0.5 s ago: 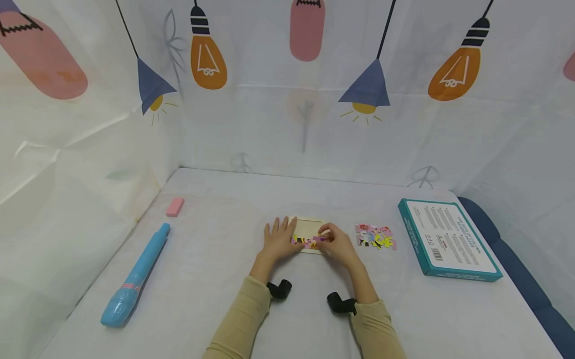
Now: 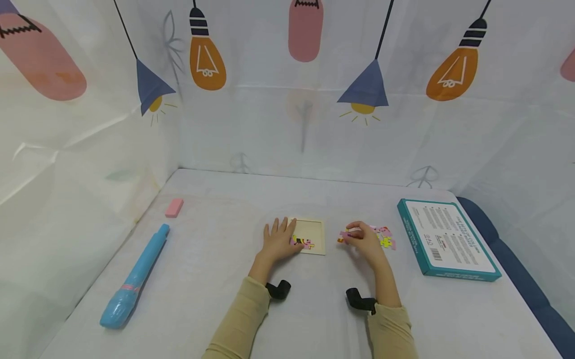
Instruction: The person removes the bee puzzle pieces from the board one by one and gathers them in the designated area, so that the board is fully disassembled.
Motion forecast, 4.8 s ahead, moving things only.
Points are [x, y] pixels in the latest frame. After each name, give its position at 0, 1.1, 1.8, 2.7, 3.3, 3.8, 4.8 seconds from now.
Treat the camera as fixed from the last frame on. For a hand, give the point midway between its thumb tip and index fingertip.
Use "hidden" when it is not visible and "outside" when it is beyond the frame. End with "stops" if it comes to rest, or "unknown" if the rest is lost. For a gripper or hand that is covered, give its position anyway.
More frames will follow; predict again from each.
pink puzzle piece with orange detail: [344, 237] [390, 249] stops
pink puzzle piece with bee stripes: [306, 243] [306, 243] [306, 243] [306, 243] [306, 243] [305, 242] [343, 237]
right hand: [348, 235] [396, 250] [397, 242] [349, 225] [319, 235] [307, 247] [349, 238]

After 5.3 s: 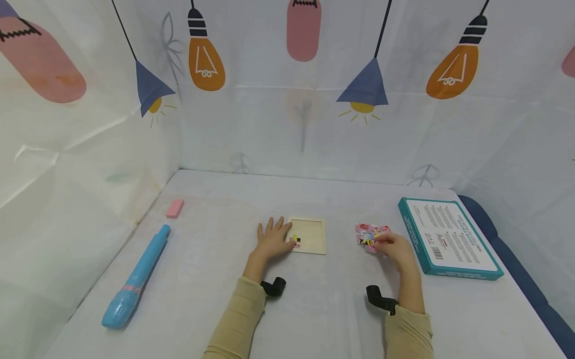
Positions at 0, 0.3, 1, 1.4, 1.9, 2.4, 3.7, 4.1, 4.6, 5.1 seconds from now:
pink puzzle piece with yellow tab: [296, 240] [296, 240] [296, 240] [296, 240] [296, 240] [296, 240] [295, 241] [323, 236] [354, 245] hidden
right hand: [379, 246] [384, 248] [378, 236] [362, 229] [341, 230] [318, 235] [297, 239] [326, 233] [359, 244] unknown

